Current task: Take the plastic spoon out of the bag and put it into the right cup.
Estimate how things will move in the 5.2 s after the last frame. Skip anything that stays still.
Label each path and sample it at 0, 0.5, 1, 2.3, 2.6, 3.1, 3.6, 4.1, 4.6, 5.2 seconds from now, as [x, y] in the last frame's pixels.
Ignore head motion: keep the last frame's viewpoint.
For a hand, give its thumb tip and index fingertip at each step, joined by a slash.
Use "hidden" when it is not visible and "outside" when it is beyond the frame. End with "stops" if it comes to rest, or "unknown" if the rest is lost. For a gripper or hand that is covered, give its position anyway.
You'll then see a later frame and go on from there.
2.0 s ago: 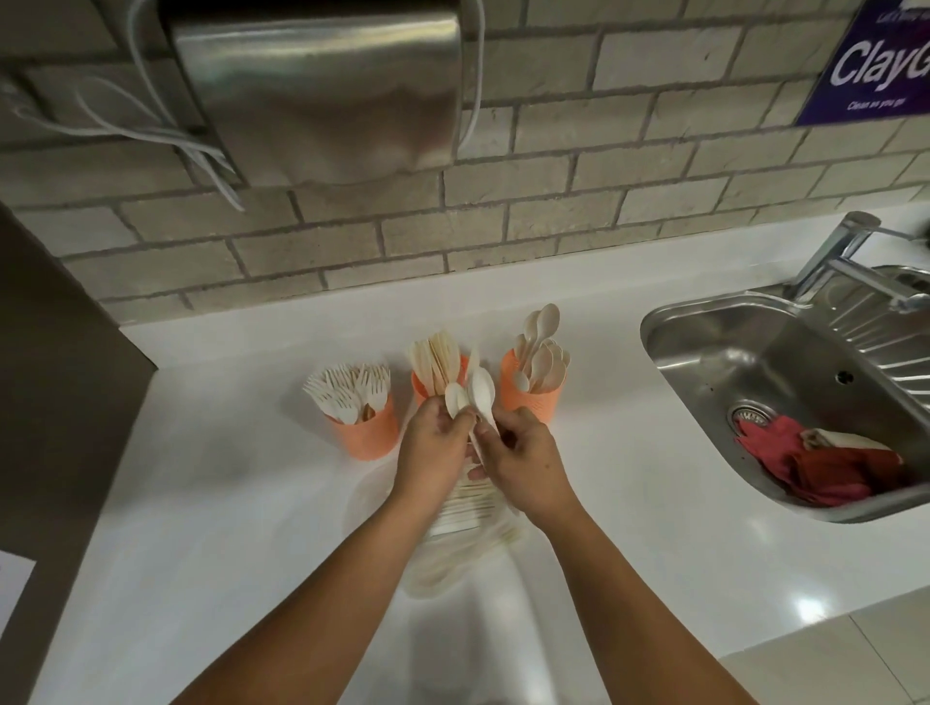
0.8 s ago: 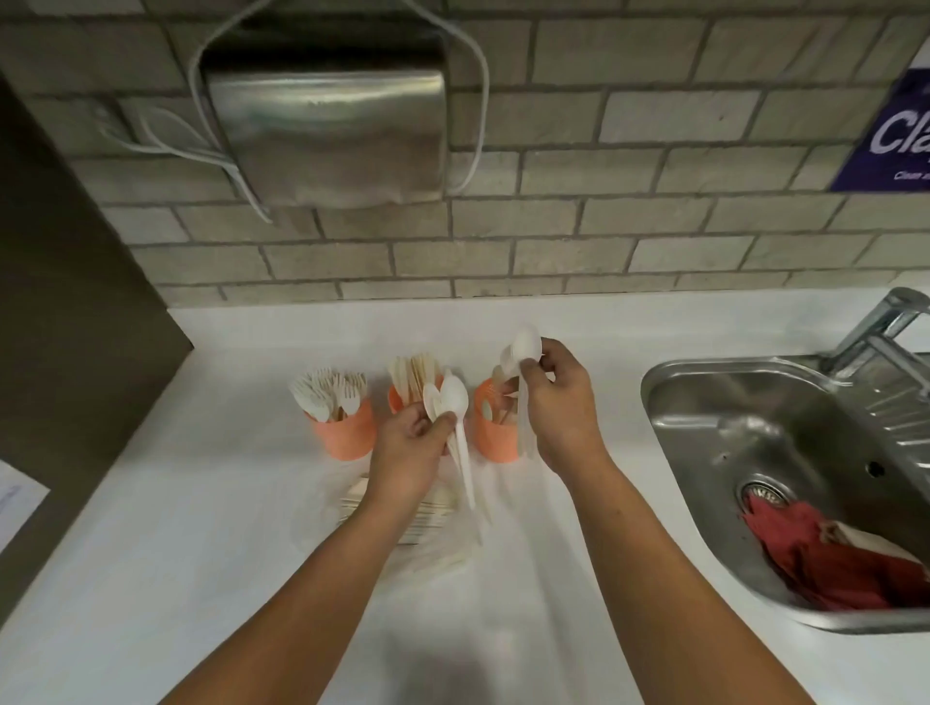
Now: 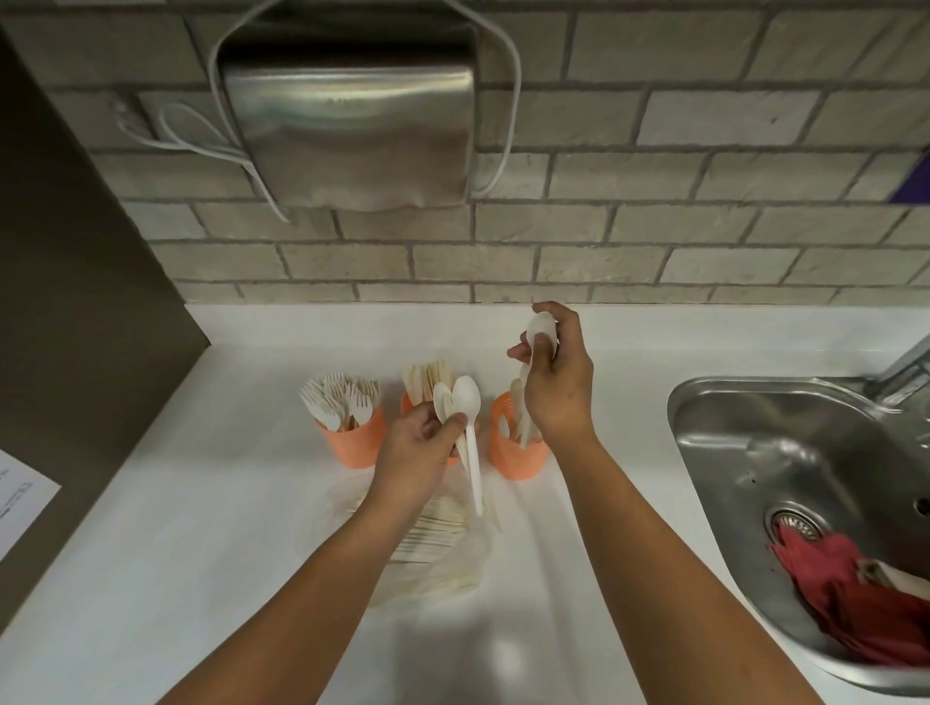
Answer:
white plastic spoon: [536, 353] [526, 359] hidden hidden hidden hidden hidden [562, 361] [564, 337] [537, 389]
left hand: [460, 415]/[467, 416] [457, 414]/[464, 414] [456, 414]/[462, 412] [451, 414]/[457, 416] [450, 413]/[455, 417] [455, 415]/[460, 419] [456, 414]/[461, 417] [456, 410]/[462, 415] [460, 404]/[465, 407] [477, 397]/[475, 404]
right hand: [554, 342]/[538, 313] [547, 343]/[524, 304] [562, 337]/[543, 305] [546, 356]/[525, 362] [538, 346]/[514, 408] [532, 408]/[526, 412] [551, 407]/[545, 409] [576, 389]/[573, 387] [561, 359]/[584, 291] [515, 370]/[514, 362]

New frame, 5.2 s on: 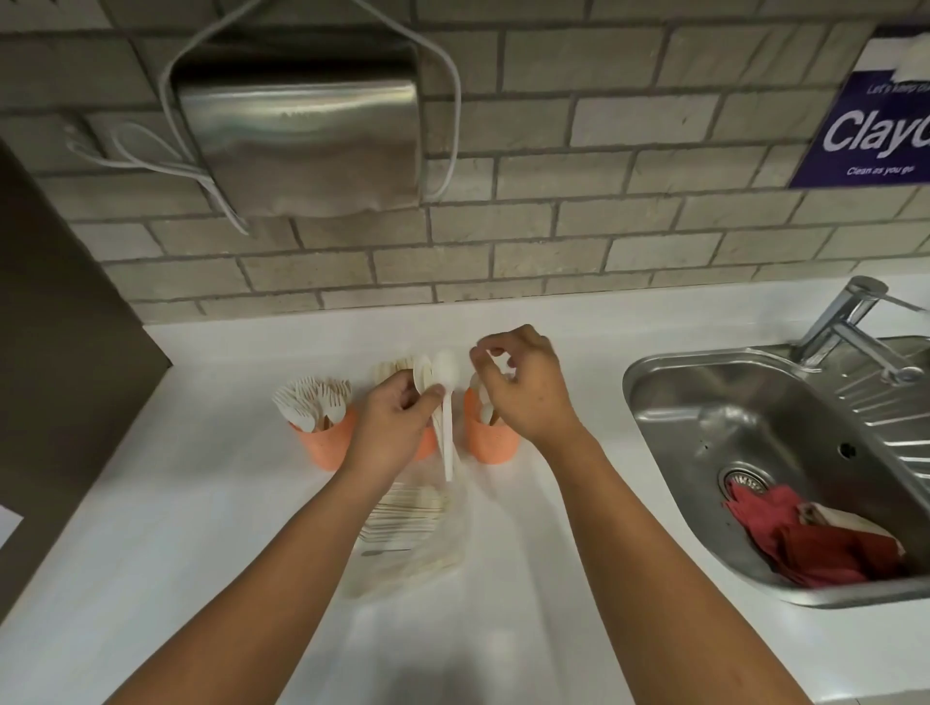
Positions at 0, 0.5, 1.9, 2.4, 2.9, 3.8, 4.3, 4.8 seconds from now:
few white plastic spoons: [442, 397] [440, 413] [433, 420] [359, 430] [381, 426] hidden hidden hidden
cream plastic knife: hidden hidden [452, 431] [409, 363] hidden hidden hidden hidden
bunch of cream plastic knives: [403, 516] [403, 516] [403, 516] [403, 516] [403, 516] [403, 516] [403, 516] [368, 509]
left hand: [444, 381]/[443, 388] [442, 394]/[448, 383] [442, 409]/[430, 393] [352, 406]/[357, 401] [384, 402]/[369, 402] [423, 444]/[424, 427] [354, 514]/[369, 490] [348, 548]/[338, 479]
right hand: [477, 353]/[476, 348] [521, 336]/[512, 314] [448, 386]/[443, 379] [418, 328]/[412, 319] [408, 356]/[402, 346] [514, 382]/[508, 382] [402, 481]/[389, 475] [395, 516]/[393, 485]

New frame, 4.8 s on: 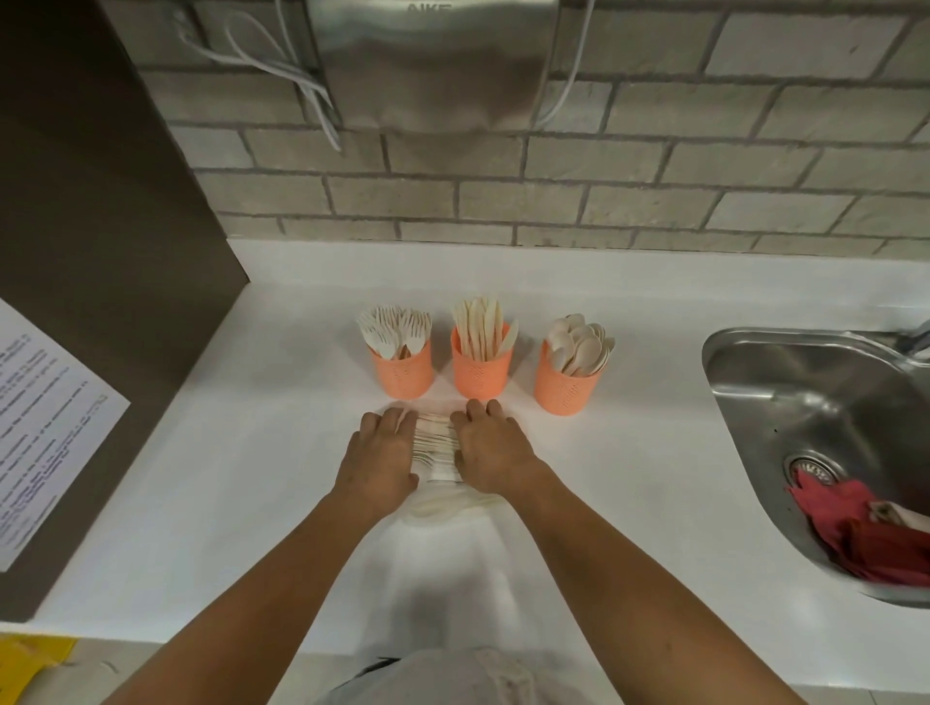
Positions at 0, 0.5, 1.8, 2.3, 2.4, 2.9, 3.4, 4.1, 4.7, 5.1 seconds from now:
bunch of cream plastic knives: [434, 440] [435, 441] [457, 367] [465, 366] [466, 369] [463, 348] [468, 351] [415, 361] stops
left hand: [417, 473]/[411, 408] [423, 456]/[413, 400] [440, 369]/[438, 346] [480, 349]/[483, 364] [478, 347]/[488, 363] [475, 329]/[490, 354] [482, 330]/[498, 352] [428, 340]/[447, 347] [437, 345]/[448, 354] [436, 342]/[448, 349]
right hand: [463, 450]/[462, 421] [470, 450]/[470, 420] [464, 384]/[473, 375] [441, 394]/[439, 395] [439, 394]/[442, 403] [447, 405]/[445, 406] [469, 305]/[475, 326] [523, 235]/[522, 249] [485, 324]/[483, 312] [475, 307]/[478, 285]

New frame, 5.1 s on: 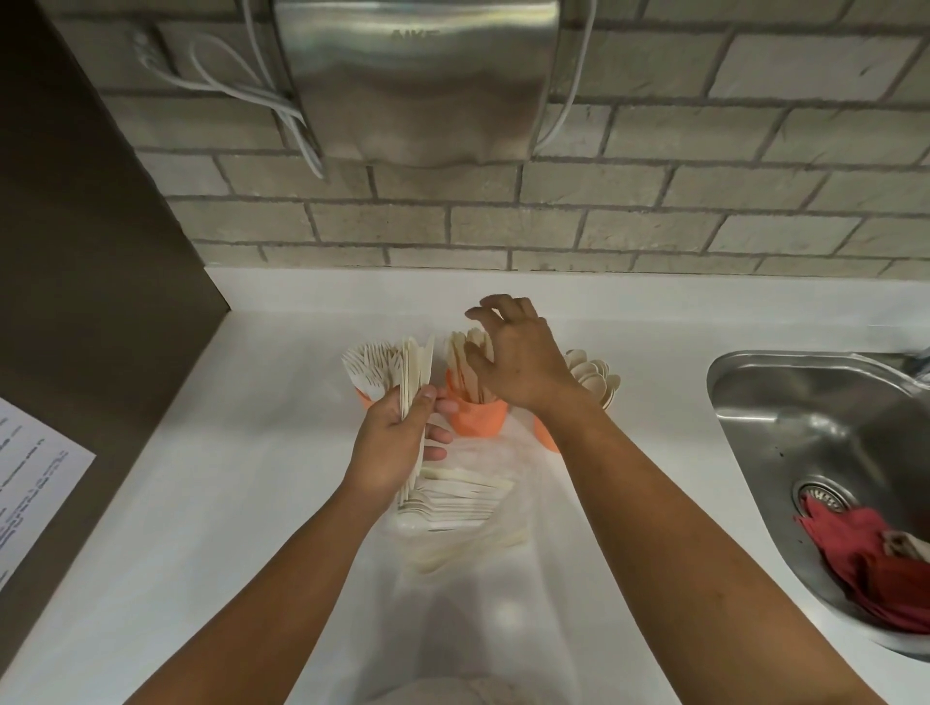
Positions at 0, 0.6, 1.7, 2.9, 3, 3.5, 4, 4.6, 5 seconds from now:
bunch of cream plastic knives: [413, 410] [432, 411] [487, 416] [433, 413] [441, 414] [426, 399] [423, 400] [426, 409] [449, 399]
left hand: [429, 387]/[443, 393] [450, 382]/[466, 395] [489, 394]/[502, 399] [431, 394]/[449, 401] [441, 389]/[457, 404] [436, 373]/[453, 403] [431, 356]/[456, 380] [427, 384]/[443, 395] [458, 361]/[481, 383]
right hand: [471, 347]/[472, 321] [491, 336]/[482, 318] [522, 367]/[523, 370] [467, 344]/[468, 335] [451, 351]/[454, 352] [503, 312]/[505, 318] [513, 277]/[515, 289] [483, 320]/[505, 346] [466, 330]/[458, 340]

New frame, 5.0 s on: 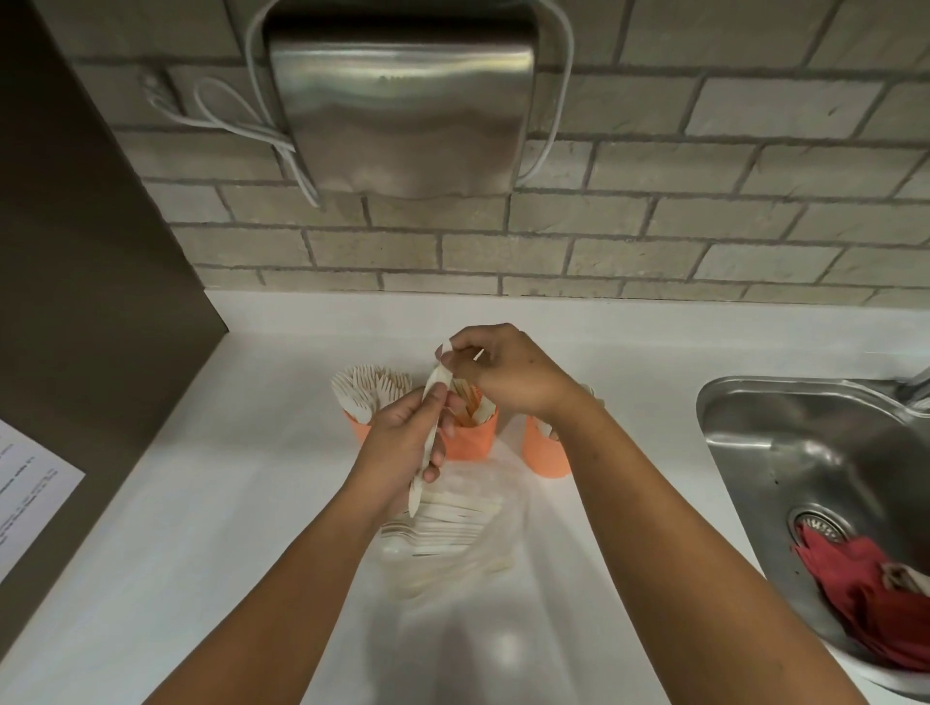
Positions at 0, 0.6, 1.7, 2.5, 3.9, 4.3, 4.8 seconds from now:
bunch of cream plastic knives: [430, 422] [436, 363] [459, 392] stops
bunch of white plastic spoons: [440, 525] [440, 525] [440, 525] [397, 548] [403, 504] [452, 432] [458, 427]
left hand: [441, 384]/[463, 406] [421, 323]/[425, 307] [427, 368]/[429, 346] [382, 575]/[359, 513] [403, 509]/[398, 481] [456, 447]/[468, 454] [462, 414]/[476, 431]
right hand: [448, 354]/[441, 363] [518, 296]/[508, 273] [506, 371]/[491, 359] [434, 558]/[432, 520] [429, 514]/[430, 498] [452, 452]/[437, 464] [518, 430]/[501, 435]

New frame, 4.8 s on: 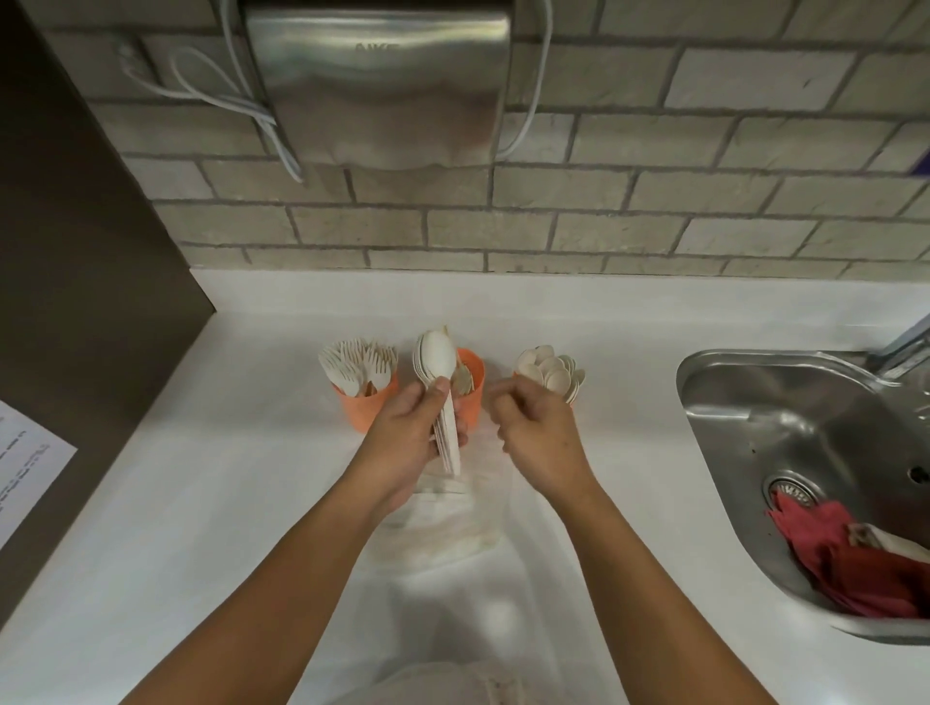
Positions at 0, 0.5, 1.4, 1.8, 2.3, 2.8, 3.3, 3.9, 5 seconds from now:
bunch of white plastic spoons: [440, 392] [493, 401] [496, 401] [490, 402] [491, 406] [501, 404] [477, 408] [481, 410] [487, 406]
left hand: [445, 382]/[459, 398] [497, 399]/[515, 407] [503, 397]/[517, 398] [494, 395]/[502, 405] [496, 402]/[503, 411] [496, 398]/[511, 408] [475, 399]/[496, 403] [477, 401]/[499, 404] [485, 402]/[509, 400]
right hand: [499, 396]/[483, 401] [520, 367]/[511, 365] [552, 361]/[545, 347] [602, 314]/[590, 304] [552, 359]/[554, 335] [527, 368]/[523, 359] [597, 318]/[589, 310] [576, 352]/[564, 340] [549, 343]/[536, 332]

